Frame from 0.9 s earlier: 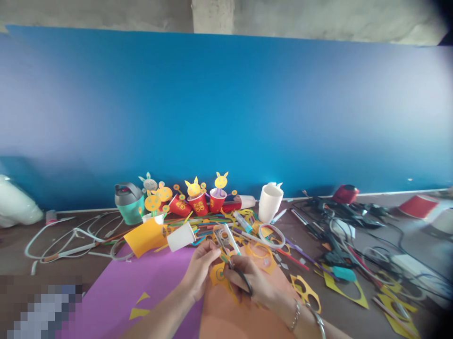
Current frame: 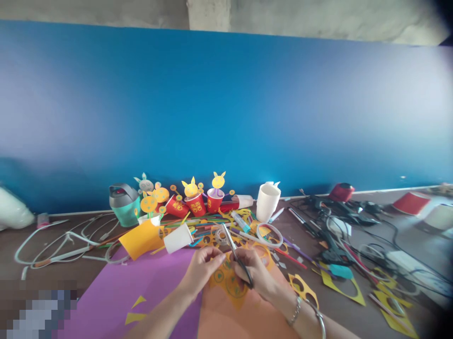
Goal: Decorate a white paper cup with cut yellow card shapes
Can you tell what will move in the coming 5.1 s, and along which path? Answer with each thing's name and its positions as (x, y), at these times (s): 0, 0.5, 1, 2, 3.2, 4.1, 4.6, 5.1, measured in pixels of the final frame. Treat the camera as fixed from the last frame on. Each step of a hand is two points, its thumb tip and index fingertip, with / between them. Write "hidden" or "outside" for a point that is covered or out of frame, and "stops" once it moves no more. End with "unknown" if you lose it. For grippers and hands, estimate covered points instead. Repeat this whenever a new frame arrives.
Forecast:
black-handled scissors: (236, 257) (233, 266) stops
small yellow card cutout: (226, 253) (219, 246) stops
left hand: (226, 255)/(224, 261) (220, 246)/(214, 256) (221, 249)/(216, 259) (222, 248)/(217, 255) (221, 248)/(214, 255) (222, 250)/(220, 258) (223, 248)/(220, 259) (225, 251)/(225, 260)
right hand: (228, 267)/(233, 269) (223, 273)/(224, 272) (220, 281)/(225, 279) (220, 278)/(226, 280) (222, 276)/(230, 284) stops

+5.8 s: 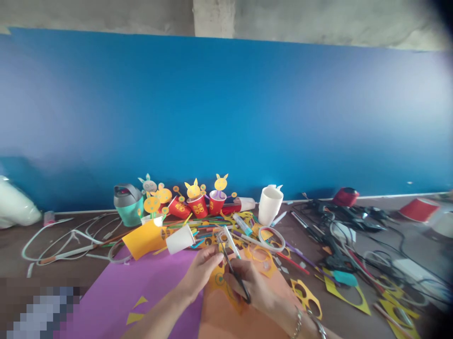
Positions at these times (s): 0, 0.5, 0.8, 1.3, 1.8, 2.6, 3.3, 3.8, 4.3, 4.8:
black-handled scissors: (232, 271) (231, 273) (232, 274) (232, 273) (232, 271) (234, 270) (235, 263) (239, 259) (236, 257) (234, 256)
left hand: (225, 252)/(222, 265) (225, 252)/(220, 262) (225, 252)/(221, 262) (223, 255)/(219, 264) (223, 257)/(217, 265) (220, 247)/(215, 258) (216, 245)/(213, 254) (208, 277)/(216, 271) stops
right hand: (225, 281)/(229, 286) (224, 280)/(227, 286) (225, 283)/(232, 287) (223, 282)/(229, 286) (223, 284)/(228, 287) (223, 278)/(231, 284) (226, 273)/(234, 279) (230, 258)/(240, 271) unknown

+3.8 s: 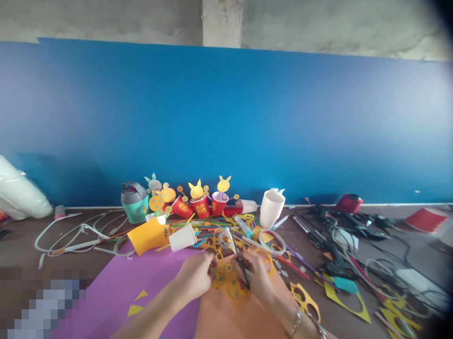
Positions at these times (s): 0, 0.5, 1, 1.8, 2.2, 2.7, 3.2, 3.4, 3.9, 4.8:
black-handled scissors: (239, 259) (237, 258) (235, 257) (252, 242) (245, 247) (233, 263) (233, 263) (233, 263) (234, 264) (235, 267)
yellow card sheet with green drawings: (230, 280) (228, 280) (229, 283) (234, 260) (217, 228) (224, 233) (224, 233) (224, 233) (225, 236) (226, 244)
left hand: (208, 275)/(216, 270) (207, 273)/(213, 268) (208, 273)/(213, 270) (228, 254)/(225, 250) (213, 239)/(211, 237) (221, 246)/(223, 245) (221, 246)/(220, 244) (221, 246)/(220, 244) (223, 249)/(223, 247) (222, 246)/(219, 252)

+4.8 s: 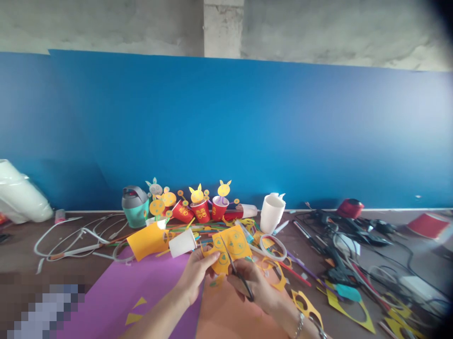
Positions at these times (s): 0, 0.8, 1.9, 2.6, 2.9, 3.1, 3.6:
black-handled scissors: (236, 273) (239, 279) (241, 281) (238, 265) (236, 269) stops
yellow card sheet with green drawings: (226, 249) (226, 252) (227, 255) (215, 254) (217, 250) (218, 256) (221, 260)
left hand: (222, 251)/(219, 257) (226, 255)/(224, 260) (229, 259)/(227, 266) (220, 252)/(215, 253) (221, 251)/(221, 249) (224, 254)/(225, 251) (228, 258)/(231, 259)
right hand: (226, 279)/(229, 283) (226, 281)/(237, 294) (232, 286)/(238, 296) (228, 265)/(234, 275) unknown

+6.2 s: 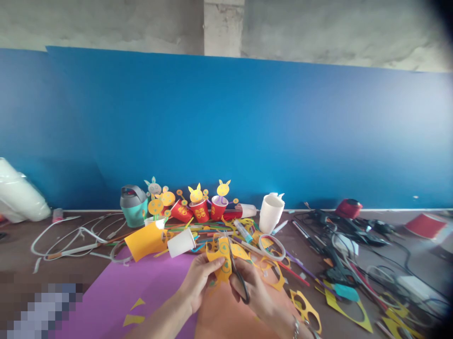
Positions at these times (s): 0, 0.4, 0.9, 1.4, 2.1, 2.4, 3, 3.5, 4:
yellow card sheet with green drawings: (219, 258) (219, 258) (217, 256) (217, 255) (216, 252) (216, 250) (214, 248) stops
left hand: (226, 257)/(230, 257) (226, 256)/(227, 253) (224, 253)/(226, 249) (223, 252)/(226, 249) (220, 250)/(224, 247) (219, 251)/(222, 250) (224, 255)/(215, 271) (221, 251)/(215, 260) (220, 252)/(220, 255)
right hand: (227, 280)/(228, 287) (226, 274)/(229, 284) (228, 274)/(239, 288) (231, 277)/(236, 288) (232, 280)/(238, 286) (227, 271)/(232, 281) (228, 278)/(237, 288) stops

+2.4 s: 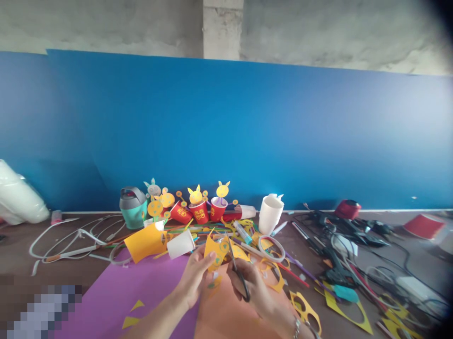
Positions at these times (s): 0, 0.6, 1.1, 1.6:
left hand: (219, 252)/(222, 252) (224, 256)/(214, 273) (221, 253)/(214, 262) (220, 254)/(219, 257)
right hand: (226, 273)/(232, 282) (228, 279)/(237, 290) (231, 279)/(237, 287) (232, 280)/(238, 289)

